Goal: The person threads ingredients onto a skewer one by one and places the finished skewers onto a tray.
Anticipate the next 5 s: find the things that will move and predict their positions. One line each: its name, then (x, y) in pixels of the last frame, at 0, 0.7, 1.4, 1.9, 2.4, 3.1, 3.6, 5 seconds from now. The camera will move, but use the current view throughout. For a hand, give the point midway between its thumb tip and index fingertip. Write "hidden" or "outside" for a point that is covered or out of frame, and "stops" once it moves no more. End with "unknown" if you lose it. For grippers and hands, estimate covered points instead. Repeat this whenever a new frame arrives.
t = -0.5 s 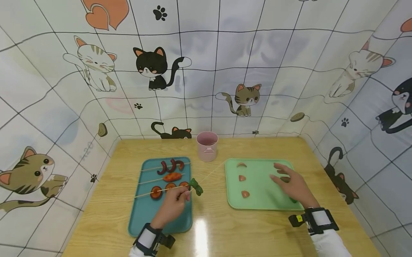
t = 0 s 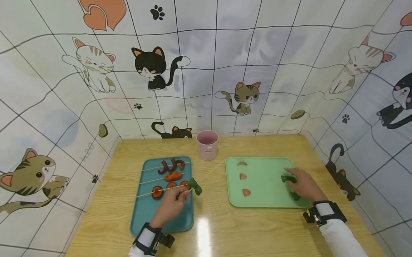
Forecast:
wooden skewer: (205, 177) (205, 177) (205, 178) (210, 182) (217, 185) (219, 185) (219, 184) (210, 183)
green vegetable knot: (195, 186) (195, 188) (195, 189) (199, 190) (204, 193) (207, 194) (206, 193) (202, 190)
green vegetable knot: (288, 178) (288, 178) (275, 170) (261, 164) (249, 164) (243, 165) (238, 169) (217, 176)
left hand: (190, 196) (190, 197) (190, 199) (194, 200) (199, 203) (201, 203) (201, 203) (197, 200)
right hand: (288, 176) (288, 180) (276, 171) (265, 165) (252, 163) (246, 166) (241, 169) (232, 178)

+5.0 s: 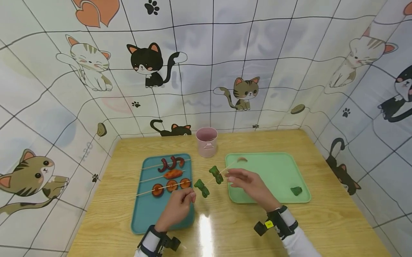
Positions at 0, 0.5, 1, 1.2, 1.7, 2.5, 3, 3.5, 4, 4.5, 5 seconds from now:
wooden skewer: (210, 181) (207, 178) (205, 178) (205, 178) (205, 178) (205, 179) (212, 181) (220, 183) stops
green vegetable knot: (202, 188) (199, 187) (197, 186) (197, 186) (197, 186) (196, 188) (202, 189) (209, 192) stops
green vegetable knot: (216, 174) (212, 172) (210, 172) (210, 172) (210, 172) (210, 173) (217, 176) (224, 179) stops
small green vegetable piece: (296, 191) (296, 191) (296, 191) (298, 190) (296, 188) (275, 173) (262, 163) (253, 163) (247, 165) (244, 166) (241, 169)
left hand: (197, 198) (194, 197) (191, 196) (191, 197) (191, 197) (191, 198) (198, 200) (204, 202) stops
right hand: (232, 175) (262, 169) (292, 183) (296, 189) (296, 190) (278, 174) (266, 163) (256, 164) (250, 166) (249, 167) (244, 170)

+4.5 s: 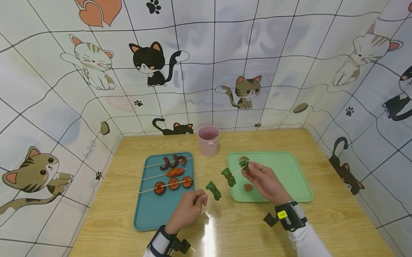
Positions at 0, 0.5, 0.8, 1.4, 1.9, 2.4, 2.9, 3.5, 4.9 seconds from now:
wooden skewer: (224, 181) (223, 182) (222, 182) (213, 184) (195, 181) (174, 189) (171, 196) (169, 195) (152, 197)
green vegetable knot: (214, 190) (211, 192) (209, 193) (201, 192) (180, 188) (159, 194) (158, 201) (157, 203) hidden
green vegetable knot: (229, 177) (227, 179) (224, 180) (217, 181) (196, 180) (177, 188) (175, 197) stops
small green vegetable piece: (244, 164) (241, 167) (238, 170) (232, 172) (214, 174) (193, 184) (190, 196) stops
left hand: (209, 201) (207, 201) (205, 202) (198, 198) (176, 193) (155, 198) (153, 202) (152, 205) (190, 157)
right hand: (250, 166) (245, 169) (243, 172) (236, 173) (223, 177) (205, 200) (196, 207) (196, 209) (224, 146)

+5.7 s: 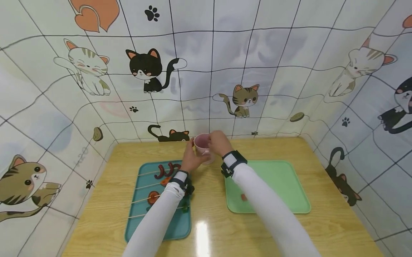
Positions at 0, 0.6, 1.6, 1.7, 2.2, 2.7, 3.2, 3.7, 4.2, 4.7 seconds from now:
wooden skewer: hidden hidden (204, 146) (205, 146) (206, 141) (210, 164) (209, 184) (212, 192) (210, 195) (209, 180)
left hand: (205, 146) (206, 146) (207, 147) (207, 147) (199, 148) (200, 162) (206, 185) (209, 197) (205, 202) (196, 200)
right hand: (212, 143) (206, 143) (213, 142) (216, 143) (223, 139) (229, 160) (232, 180) (226, 186) (220, 191) (229, 165)

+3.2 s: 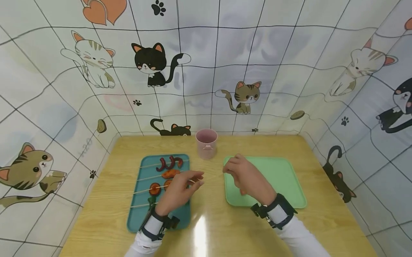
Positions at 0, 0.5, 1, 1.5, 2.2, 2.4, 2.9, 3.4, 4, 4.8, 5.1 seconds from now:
wooden skewer: (210, 178) (212, 185) (210, 188) (210, 174) (205, 177) (206, 177) (206, 177) (208, 178) (212, 178) (209, 181) (209, 181)
curved pink meat slice: hidden (240, 162) (240, 162) (240, 162) (240, 162) (239, 162) (239, 161) (237, 160) (227, 167) (220, 174) (218, 174)
left hand: (207, 178) (209, 190) (205, 195) (197, 193) (193, 195) (193, 195) (194, 197) (196, 196) (202, 194) stops
right hand: (232, 174) (226, 180) (220, 185) (229, 160) (244, 155) (242, 159) (241, 160) (239, 160) (232, 166) (223, 174) (222, 176)

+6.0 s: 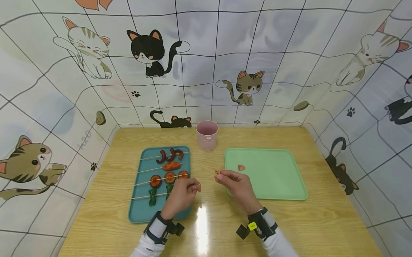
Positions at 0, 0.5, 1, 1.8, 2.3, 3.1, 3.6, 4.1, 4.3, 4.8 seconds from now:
curved pink meat slice: (217, 173) (215, 174) (209, 177) (198, 180) (194, 181) (194, 183) (195, 184) (196, 184) (198, 184) (202, 184)
small pink meat chunk: (241, 167) (241, 167) (241, 167) (241, 167) (241, 167) (241, 168) (241, 168) (238, 163) (235, 162) (225, 166)

